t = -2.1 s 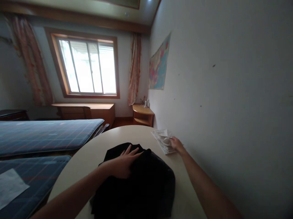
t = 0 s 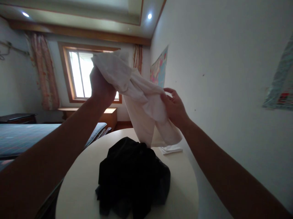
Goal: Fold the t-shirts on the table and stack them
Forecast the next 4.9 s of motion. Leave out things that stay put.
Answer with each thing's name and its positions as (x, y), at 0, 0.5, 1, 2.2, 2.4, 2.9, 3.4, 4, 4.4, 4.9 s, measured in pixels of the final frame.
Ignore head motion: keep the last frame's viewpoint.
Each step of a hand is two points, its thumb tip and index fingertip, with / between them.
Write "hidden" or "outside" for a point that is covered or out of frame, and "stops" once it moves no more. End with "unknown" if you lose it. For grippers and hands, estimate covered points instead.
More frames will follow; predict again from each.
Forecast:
white t-shirt: (140, 97) (135, 158) (138, 162) (135, 159) stops
white t-shirt: (172, 150) (172, 150) (163, 139) (152, 133) (148, 130) (143, 122) (149, 119) (156, 133) (145, 123) (152, 117)
left hand: (101, 54)/(112, 53) (141, 144)/(142, 138) (140, 161)/(143, 148) (150, 128)/(151, 130) (148, 117)/(148, 120) (135, 93)/(134, 95) (130, 88)/(130, 90) (156, 119)/(155, 119) (144, 100)/(142, 101) (147, 104)/(142, 100)
right hand: (160, 94)/(160, 91) (157, 129)/(156, 129) (165, 145)/(165, 146) (153, 142)/(157, 136) (152, 146)/(155, 139) (160, 133)/(157, 130) (173, 117)/(172, 118) (162, 112)/(164, 111) (157, 142)/(159, 142) (167, 94)/(165, 95)

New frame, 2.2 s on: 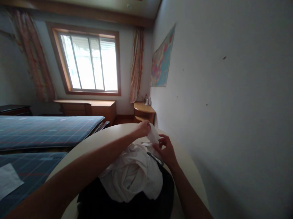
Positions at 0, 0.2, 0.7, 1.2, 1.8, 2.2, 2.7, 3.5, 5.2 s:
black t-shirt: (124, 208) (124, 208) (124, 208) (124, 208) (124, 208) (124, 208) (124, 208) (124, 208) (104, 183)
white t-shirt: (153, 137) (147, 132) (138, 122) (148, 121) (163, 150) (141, 125) (155, 115) (131, 47) (103, 152)
dark gray t-shirt: (163, 217) (163, 217) (163, 217) (163, 217) (163, 217) (163, 217) (163, 217) (163, 217) (93, 198)
left hand: (150, 126)/(151, 128) (148, 112)/(147, 116) (131, 78)/(128, 81) (121, 69)/(121, 73) (159, 116)/(158, 117) (141, 88)/(140, 89) (146, 94)/(140, 88) (119, 32)/(104, 4) (113, 172)/(117, 145)
right hand: (153, 144)/(158, 136) (152, 147)/(156, 139) (163, 133)/(160, 130) (182, 114)/(180, 115) (169, 106)/(170, 105) (159, 144)/(162, 145) (178, 78)/(174, 80) (166, 99)/(162, 101) (127, 163)/(126, 144)

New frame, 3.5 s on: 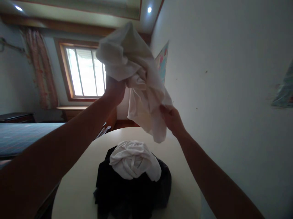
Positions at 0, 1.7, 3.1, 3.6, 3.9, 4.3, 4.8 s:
black t-shirt: (130, 189) (116, 172) (105, 143) stops
white t-shirt: (139, 79) (112, 150) (103, 130) stops
dark gray t-shirt: (163, 193) (109, 180) (100, 147) stops
left hand: (130, 68)/(123, 56) (121, 167)/(123, 144) (136, 154)/(136, 147) unknown
right hand: (161, 106)/(158, 107) (131, 160)/(129, 144) (147, 153)/(148, 148) (144, 157)/(145, 150) stops

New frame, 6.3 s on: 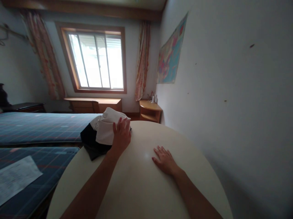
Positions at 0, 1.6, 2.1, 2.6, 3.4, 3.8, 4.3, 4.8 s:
white t-shirt: (110, 126) (148, 166) (152, 163) (153, 167) (150, 152) (154, 145) (152, 148) (154, 155)
left hand: (129, 131)/(129, 119) (146, 153)/(140, 142) (139, 145)/(141, 139) unknown

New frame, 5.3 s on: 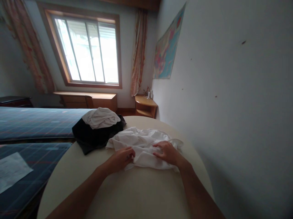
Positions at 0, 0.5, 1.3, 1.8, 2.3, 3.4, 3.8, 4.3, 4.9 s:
white t-shirt: (146, 146) (145, 148) (146, 147) (147, 146) (146, 147) (146, 163) (143, 175) (138, 177) (141, 172)
left hand: (131, 160)/(134, 159) (130, 167)/(133, 159) (136, 153)/(135, 151) (138, 156)/(134, 154) (125, 144)/(124, 143) (93, 179)/(92, 169) (118, 170)/(122, 165) (107, 177)/(110, 159) (129, 196)/(139, 176)
right hand: (155, 152)/(153, 146) (169, 135)/(170, 135) (162, 140)/(160, 134) (149, 144)/(150, 144) (160, 137)/(161, 137) (175, 190)/(182, 195) (181, 192)/(174, 179) (178, 211)/outside outside/(148, 187)

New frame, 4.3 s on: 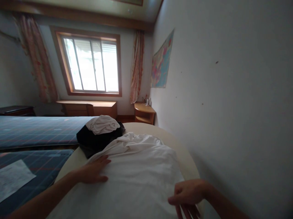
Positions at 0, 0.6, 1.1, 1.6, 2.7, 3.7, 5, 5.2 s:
white t-shirt: (135, 176) (137, 171) (138, 174) (139, 172) (140, 174) (140, 169) (139, 173) (139, 173)
left hand: (107, 177)/(110, 162) (127, 193)/(136, 175) (128, 159)/(130, 148) (118, 179)/(120, 163) (119, 156)/(114, 152) (131, 143)/(129, 140) (130, 145)/(129, 140) (132, 145)/(131, 140)
right hand: (168, 202)/outside (156, 215)/(143, 184) (169, 152)/(171, 154) (173, 133)/(174, 134) (163, 153)/(168, 148) (158, 144)/(163, 142) (143, 150)/(146, 144) (151, 149)/(156, 143)

